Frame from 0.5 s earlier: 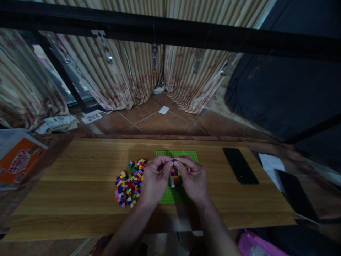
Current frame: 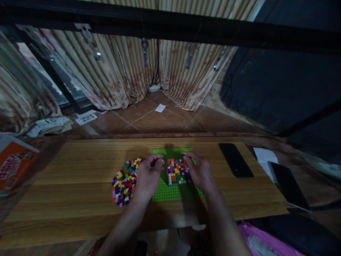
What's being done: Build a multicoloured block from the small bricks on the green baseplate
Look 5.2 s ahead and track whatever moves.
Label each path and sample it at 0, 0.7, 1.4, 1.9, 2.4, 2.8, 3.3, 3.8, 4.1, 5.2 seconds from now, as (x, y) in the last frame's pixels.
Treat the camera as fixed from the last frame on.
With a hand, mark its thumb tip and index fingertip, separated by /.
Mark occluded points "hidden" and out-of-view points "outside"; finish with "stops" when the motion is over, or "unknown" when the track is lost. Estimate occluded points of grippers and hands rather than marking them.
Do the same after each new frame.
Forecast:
small dark blue brick: (183, 156) (176, 160) (176, 160) hidden hidden hidden hidden hidden hidden hidden
small white brick: hidden (165, 163) (166, 163) (171, 164) (181, 159) stops
left hand: (163, 160)/(164, 157) (165, 163)/(167, 160) (168, 163)/(168, 160) (172, 164)/(171, 156) (163, 164)/(164, 156) (165, 166)/(167, 156) (165, 165)/(167, 156) (147, 162)/(150, 156) (125, 169)/(132, 162) (131, 166)/(133, 166)
right hand: (185, 156)/(181, 156) (178, 159)/(174, 160) (179, 160)/(175, 158) (172, 164)/(168, 162) (182, 159)/(181, 159) (180, 160)/(178, 161) (179, 160)/(177, 161) (181, 161)/(180, 158) (187, 157)/(186, 157) (182, 158)/(181, 157)

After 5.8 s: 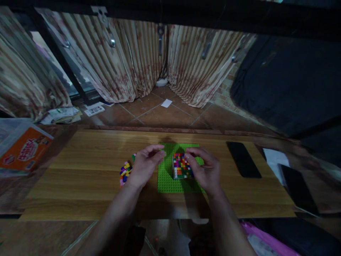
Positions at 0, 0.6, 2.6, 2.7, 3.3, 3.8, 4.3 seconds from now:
left hand: (166, 152)/(164, 149) (177, 150)/(176, 155) (136, 151)/(141, 150) (141, 153)/(146, 153) (150, 156)/(151, 155) (152, 154)/(155, 155) (172, 156)/(172, 152)
right hand: (187, 155)/(185, 152) (188, 155)/(184, 154) (200, 149)/(198, 151) (199, 149)/(197, 152) (197, 150)/(195, 152) (196, 150)/(194, 152) (180, 156)/(173, 150)

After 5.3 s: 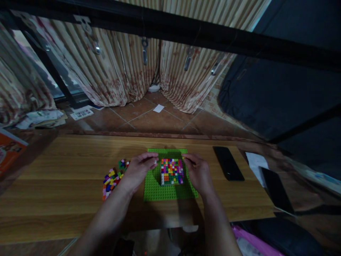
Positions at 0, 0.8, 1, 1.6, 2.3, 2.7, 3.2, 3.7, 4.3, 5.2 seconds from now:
small white brick: (156, 163) (159, 165) (158, 166) (159, 163) (159, 160) (165, 163) (189, 156) (181, 160) (181, 160) hidden
left hand: (160, 160)/(159, 156) (161, 162)/(161, 159) (160, 162)/(161, 159) (162, 163)/(165, 161) (162, 159)/(161, 155) (166, 162)/(165, 152) (162, 161)/(161, 157) (162, 163)/(163, 158) (162, 165)/(164, 159) (128, 163)/(135, 162)
right hand: (185, 159)/(180, 157) (180, 161)/(177, 160) (181, 161)/(176, 159) (179, 160)/(176, 160) (178, 161)/(175, 159) (167, 165)/(159, 162) (190, 157)/(187, 159) (183, 160)/(179, 161) (181, 161)/(179, 161) (184, 158)/(182, 158)

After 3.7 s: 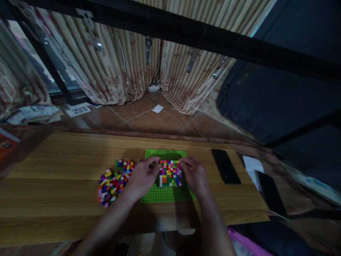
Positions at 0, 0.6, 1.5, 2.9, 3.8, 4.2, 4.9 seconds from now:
small purple brick: hidden hidden (139, 163) (160, 162) (160, 163) stops
left hand: (160, 165)/(162, 160) (160, 166)/(162, 160) (125, 164)/(132, 163) (161, 167)/(163, 165) (158, 166)/(163, 167) (159, 166)/(161, 169) (156, 171)/(162, 171)
right hand: (181, 162)/(178, 163) (180, 162)/(177, 163) (183, 160)/(181, 160) (162, 165)/(159, 163) stops

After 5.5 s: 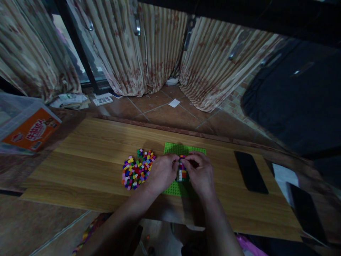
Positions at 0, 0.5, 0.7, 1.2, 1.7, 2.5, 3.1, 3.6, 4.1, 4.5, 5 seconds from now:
small green brick: hidden hidden hidden hidden hidden hidden (169, 155) (176, 159) (173, 164) (179, 160) (190, 156)
small pinkish purple brick: hidden hidden hidden hidden hidden hidden (170, 151) (176, 157) (178, 157) hidden hidden
left hand: (177, 163)/(181, 163) (177, 162)/(180, 164) (177, 162)/(180, 165) (159, 152)/(163, 154) (138, 156)/(140, 152) (143, 154)/(147, 152) (170, 155)/(171, 149) (176, 158)/(179, 155) (181, 159)/(179, 156) (181, 156)/(178, 157) (181, 156)/(179, 157)
right hand: (183, 159)/(184, 160) (182, 158)/(184, 161) (183, 158)/(183, 162) (196, 154)/(194, 157) (197, 154)/(196, 156) (196, 154)/(194, 157) (180, 162)/(176, 156) (177, 163)/(176, 156) (181, 160)/(177, 158) (179, 163)/(177, 158) (192, 157)/(190, 154)

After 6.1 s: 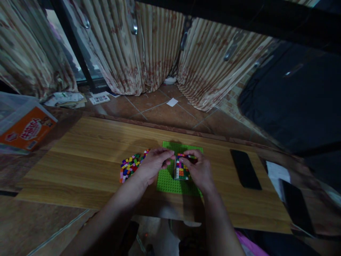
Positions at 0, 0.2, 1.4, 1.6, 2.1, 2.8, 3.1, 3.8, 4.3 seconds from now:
left hand: (176, 153)/(174, 155) (176, 154)/(174, 155) (182, 158)/(179, 157) (185, 160)/(181, 158) (176, 155)/(175, 155) (181, 159)/(179, 159) (180, 160)/(179, 160) (167, 143)/(173, 149) (165, 140)/(175, 149)
right hand: (180, 157)/(183, 155) (180, 157)/(182, 155) (184, 158)/(181, 155) (183, 158)/(180, 157) (187, 158)/(186, 158) (183, 157)/(185, 157) (182, 157)/(185, 156) (187, 155)/(185, 154) (171, 161)/(168, 157)

